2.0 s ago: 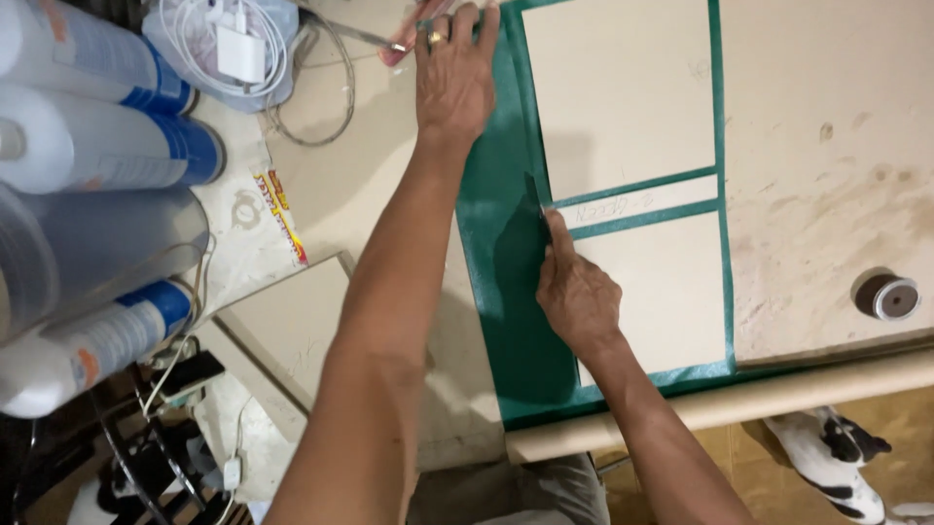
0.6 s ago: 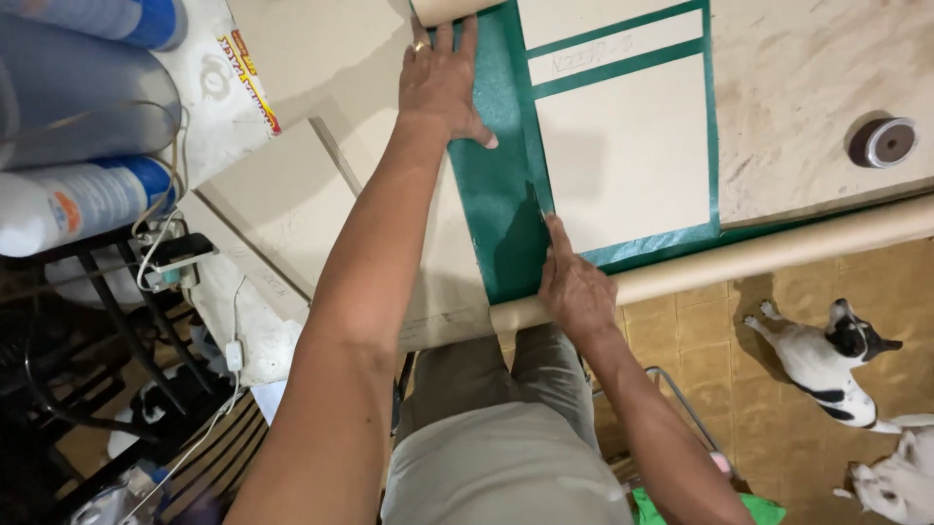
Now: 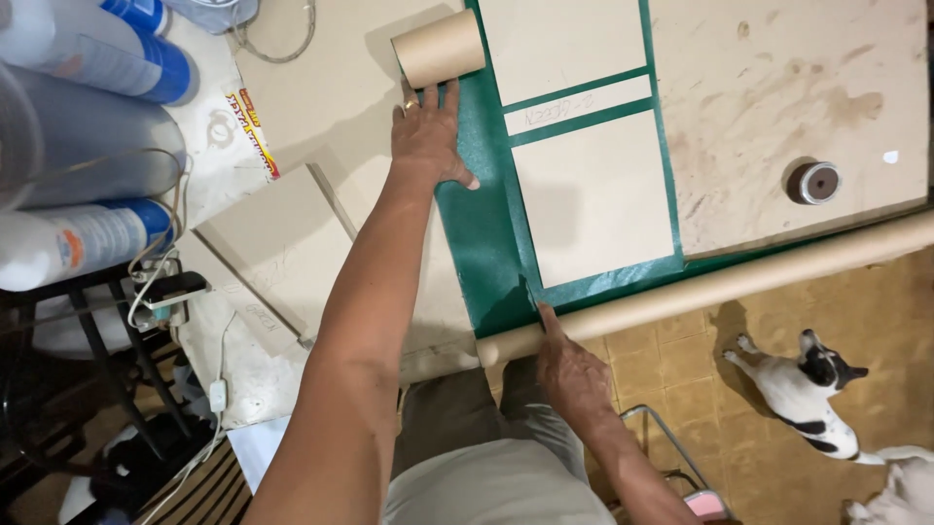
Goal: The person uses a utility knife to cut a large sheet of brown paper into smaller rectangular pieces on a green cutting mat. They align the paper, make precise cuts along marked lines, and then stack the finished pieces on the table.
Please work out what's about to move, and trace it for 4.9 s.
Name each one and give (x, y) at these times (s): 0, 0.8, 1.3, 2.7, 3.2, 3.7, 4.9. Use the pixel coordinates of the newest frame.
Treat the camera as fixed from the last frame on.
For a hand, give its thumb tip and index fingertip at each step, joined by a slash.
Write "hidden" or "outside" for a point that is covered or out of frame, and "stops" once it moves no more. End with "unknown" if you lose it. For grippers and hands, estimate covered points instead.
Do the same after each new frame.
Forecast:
utility knife: (536, 305) (556, 332) (482, 191) (520, 207) (531, 270) (512, 294) (545, 301)
orange and black pliers: hidden hidden outside (642, 119) (669, 241) (631, 254) (620, 281)
curled strip of brown-backed green paper: (439, 50) (439, 50) (538, 292) stops
left hand: (476, 190)/(451, 77) (477, 187)/(453, 74) (502, 224)/(511, 211) (506, 207)/(533, 280) (530, 294)/(546, 339) (513, 320)/(531, 358) (549, 320)/(565, 342)
right hand: (551, 346)/(553, 322) (565, 353)/(561, 316) (513, 225)/(497, 215) (637, 175)/(625, 135) (656, 257)/(643, 225) (640, 272)/(618, 212) (618, 300)/(606, 251)

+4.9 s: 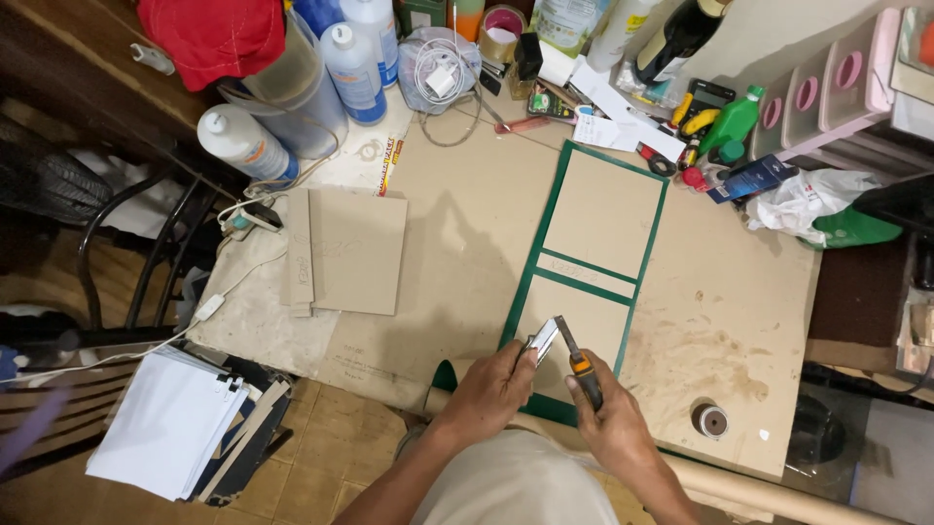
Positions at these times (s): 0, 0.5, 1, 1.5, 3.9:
utility knife: (537, 344) (518, 334) (428, 395) (368, 426) (548, 350)
orange and black pliers: (579, 365) (601, 378) (550, 435) (520, 468) (656, 101)
left hand: (537, 352)/(532, 380) (512, 341)/(508, 367) (442, 409)/(436, 399) (382, 439)/(373, 432) (552, 350)/(537, 348)
right hand: (570, 382)/(574, 355) (591, 391)/(583, 395) outside (518, 482)/(522, 482) (589, 304)/(572, 297)

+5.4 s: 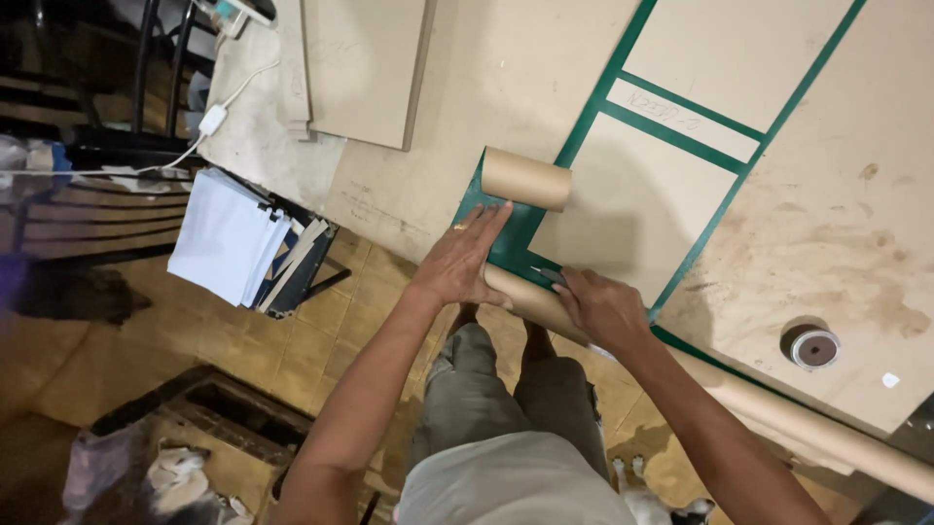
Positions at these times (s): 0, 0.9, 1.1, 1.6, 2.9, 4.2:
utility knife: (558, 280) (552, 270) (553, 272) (579, 287) (684, 343) (768, 264)
long roll of brown-backed green paper: (730, 391) (730, 391) (730, 391) (730, 391) (730, 391) (749, 432)
left hand: (506, 313)/(510, 207) (506, 308)/(520, 233) (507, 308)/(521, 235) (506, 310)/(521, 239) (503, 311)/(518, 241) (507, 329)/(520, 307)
right hand: (558, 288)/(566, 275) (553, 285)/(556, 266) (555, 285)/(558, 267) (577, 299)/(582, 281) (684, 355)/(685, 332) (678, 326)/(694, 307)

